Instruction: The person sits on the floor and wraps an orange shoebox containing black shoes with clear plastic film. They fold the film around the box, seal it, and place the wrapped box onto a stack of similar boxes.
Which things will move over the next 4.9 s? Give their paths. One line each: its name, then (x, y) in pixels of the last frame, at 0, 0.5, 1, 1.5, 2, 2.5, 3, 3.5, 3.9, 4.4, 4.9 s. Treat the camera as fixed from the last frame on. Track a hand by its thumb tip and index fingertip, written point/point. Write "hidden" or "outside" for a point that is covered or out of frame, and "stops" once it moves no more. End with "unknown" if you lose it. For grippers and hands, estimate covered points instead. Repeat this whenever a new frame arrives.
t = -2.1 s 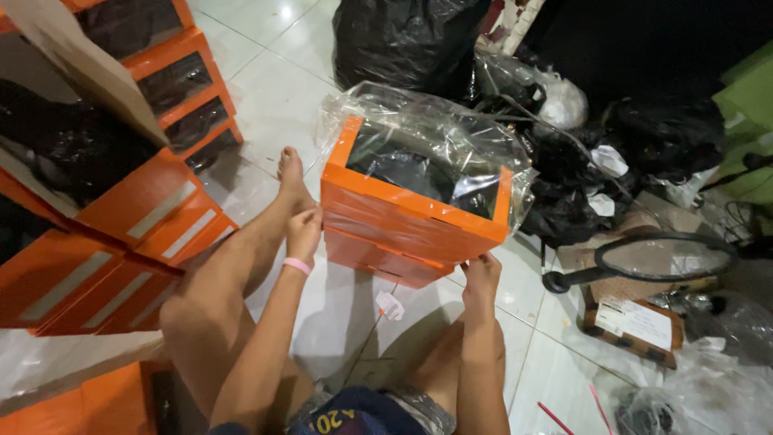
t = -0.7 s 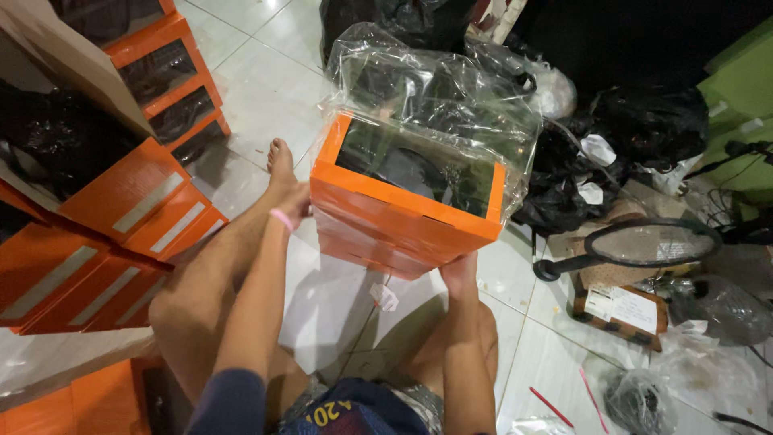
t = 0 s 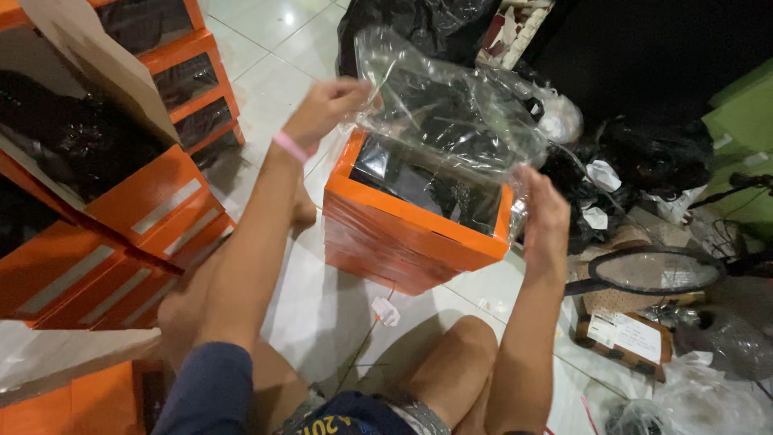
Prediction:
large clear plastic bag: (441, 127) (460, 142) (448, 126) (428, 131) (437, 134) (424, 131) (429, 133) (423, 139) (421, 138) (415, 133) (426, 136)
left hand: (356, 82)/(372, 92) (311, 70)/(297, 60) (335, 225)/(332, 215) (319, 211)/(327, 233) (327, 213)/(330, 225) (308, 189)/(309, 174) (343, 184)/(339, 163) (322, 193)/(330, 193) (318, 207)/(326, 203) (332, 223)/(335, 227) (327, 174)/(327, 174)
right hand: (543, 188)/(528, 175) (594, 213)/(600, 206) (452, 256)/(445, 246) (462, 243)/(453, 236) (459, 257)/(452, 249) (487, 255)/(510, 238) (504, 244)/(506, 235) (485, 264)/(477, 237) (464, 256)/(455, 251) (444, 264)/(441, 260) (438, 260)/(435, 257)

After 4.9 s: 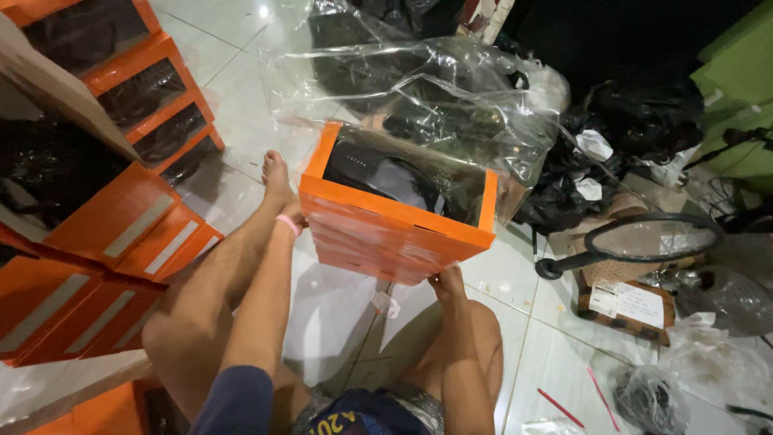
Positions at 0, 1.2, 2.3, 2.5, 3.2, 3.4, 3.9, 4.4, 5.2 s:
stack of five orange shoeboxes: (394, 208) (394, 208) (396, 210) (396, 210) (396, 211) (398, 208) (401, 212) (371, 234) (373, 212)
large clear plastic bag: (408, 121) (405, 146) (401, 154) (399, 153) (401, 194) (403, 194) (405, 197) (371, 234) (372, 212)
left hand: (311, 170)/(312, 170) (324, 181)/(326, 185) (281, 81)/(281, 73) (222, 102)/(238, 85) (306, 220)/(326, 235) (304, 225)/(333, 231) (321, 251)/(315, 263) (339, 316)/(305, 290) (317, 283)/(317, 275)
right hand: (433, 246)/(430, 243) (439, 240)/(432, 234) (537, 161)/(535, 158) (573, 170)/(565, 155) (439, 245)/(420, 232) (414, 249)/(400, 243) (403, 283)/(408, 287) (408, 333)/(407, 310) (423, 297)/(424, 290)

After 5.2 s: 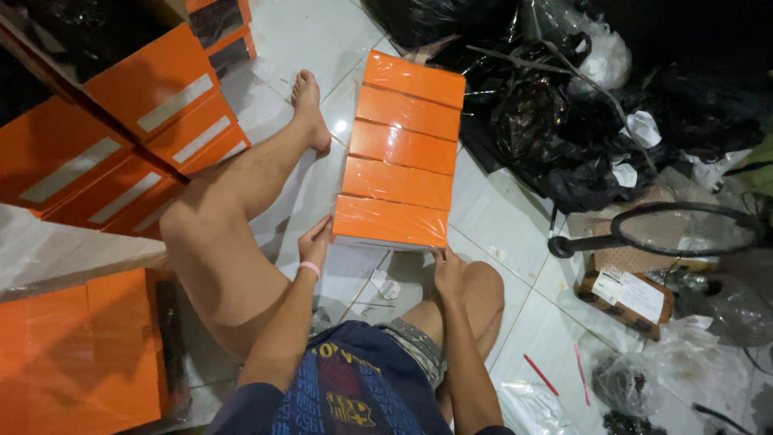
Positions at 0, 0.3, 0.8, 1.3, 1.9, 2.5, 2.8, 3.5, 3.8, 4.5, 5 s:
stack of five orange shoeboxes: (401, 151) (399, 150) (402, 149) (407, 149) (417, 149) (418, 148) (419, 154) (419, 155) (419, 154) (420, 155) (423, 164)
large clear plastic bag: (401, 151) (400, 150) (403, 149) (405, 149) (415, 150) (415, 150) (417, 155) (416, 156) (416, 156) (416, 156) (421, 164)
left hand: (334, 211)/(334, 203) (332, 205)/(330, 205) (339, 218)/(340, 206) (349, 217)/(350, 214) (372, 209)/(367, 207) (376, 231)/(371, 217) (378, 230)/(376, 218) (376, 226)/(375, 216) (376, 239)/(376, 224) (382, 250)/(381, 238) (361, 215)/(361, 214)
right hand: (435, 246)/(436, 240) (425, 245)/(435, 242) (433, 244)/(448, 236) (351, 253)/(358, 230) (379, 234)/(392, 220) (383, 235)/(391, 224) (401, 240)/(434, 245) (423, 239)/(413, 238) (422, 243)/(412, 240) (482, 248)/(508, 226) (491, 234)/(487, 236)

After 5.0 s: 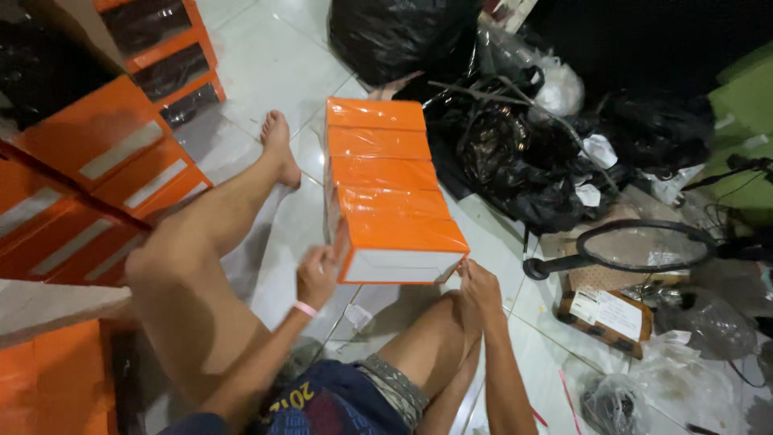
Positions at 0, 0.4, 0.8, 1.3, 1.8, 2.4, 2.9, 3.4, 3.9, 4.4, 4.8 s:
stack of five orange shoeboxes: (389, 196) (378, 225) (373, 292) (351, 295) (372, 349) (403, 361) (393, 339) stops
large clear plastic bag: (389, 196) (388, 218) (384, 285) (356, 293) (383, 337) (410, 346) (405, 339) (411, 328) (410, 321) (400, 324) (400, 323)
left hand: (331, 249)/(331, 249) (320, 79)/(330, 74) (378, 224)/(401, 187) (284, 302)/(278, 289) (398, 408)/(358, 372) (432, 381)/(388, 361) (400, 367)/(362, 347) (391, 416)/(384, 352) (462, 335)/(409, 306) (452, 259)/(399, 264) (459, 333)/(432, 315)
right hand: (464, 262)/(461, 263) (474, 299)/(478, 317) (474, 400)/(452, 393) (446, 321)/(423, 278) outside/(431, 389) outside (425, 389)/(429, 380) (427, 306)/(426, 314) (373, 315)/(393, 304) (349, 310)/(379, 295) (346, 311)/(343, 290)

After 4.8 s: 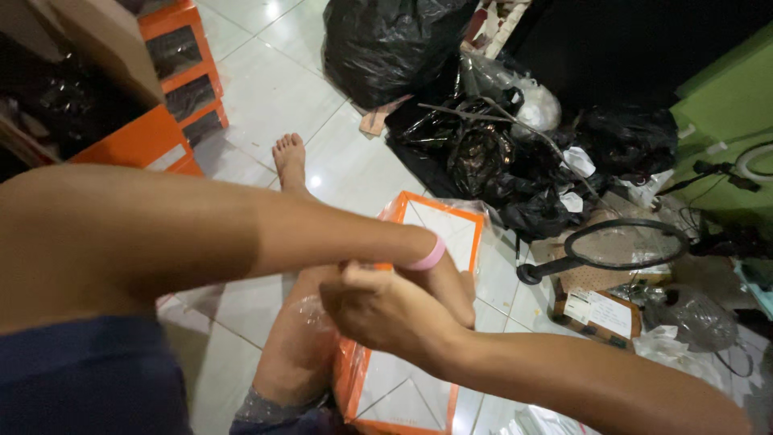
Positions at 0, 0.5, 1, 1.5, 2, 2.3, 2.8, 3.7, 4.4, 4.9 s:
large clear plastic bag: (413, 314) (406, 299) (407, 290) (404, 273) (402, 273) (403, 280) (403, 272) (404, 275) (414, 275) (398, 266)
left hand: (467, 321)/(440, 309) (430, 294)/(444, 278) (414, 322)/(396, 290) (391, 278)/(398, 268) (394, 280)/(408, 262) (398, 288)/(406, 273) (403, 282)/(403, 268) (406, 257)/(404, 240) (424, 275)/(432, 274) (392, 267)/(403, 258)
right hand: (365, 303)/(361, 285) (398, 328)/(393, 315) (431, 270)/(425, 279) (423, 247)/(435, 244) (412, 281)/(416, 265) (418, 294)/(422, 288) (420, 262)/(428, 261) (432, 283)/(427, 300) (442, 288)/(434, 289) (410, 247)/(416, 233)

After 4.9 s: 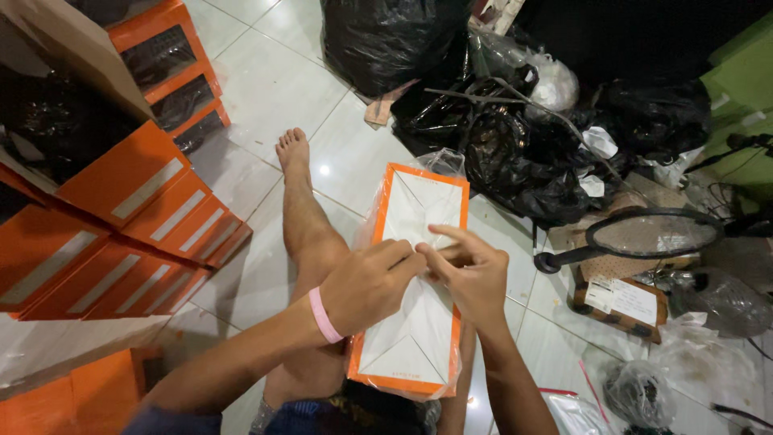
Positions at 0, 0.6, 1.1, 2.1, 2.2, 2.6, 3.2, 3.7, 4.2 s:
stack of five orange shoeboxes: (412, 280) (412, 280) (412, 280) (310, 250) (312, 245) (235, 258) outside outside outside
large clear plastic bag: (414, 275) (417, 280) (416, 279) (309, 248) (311, 243) (234, 259) outside outside outside
left hand: (408, 276)/(420, 267) (407, 280)/(416, 273) (407, 277)/(415, 273) (278, 265)/(240, 224) (282, 273)/(231, 223) unknown
right hand: (426, 252)/(432, 236) (433, 276)/(431, 267) (428, 285)/(428, 273) (393, 272)/(385, 263) (390, 266)/(380, 260) (385, 279)/(384, 276) outside/(188, 418) (255, 407)/(241, 404) (497, 324)/(509, 315)

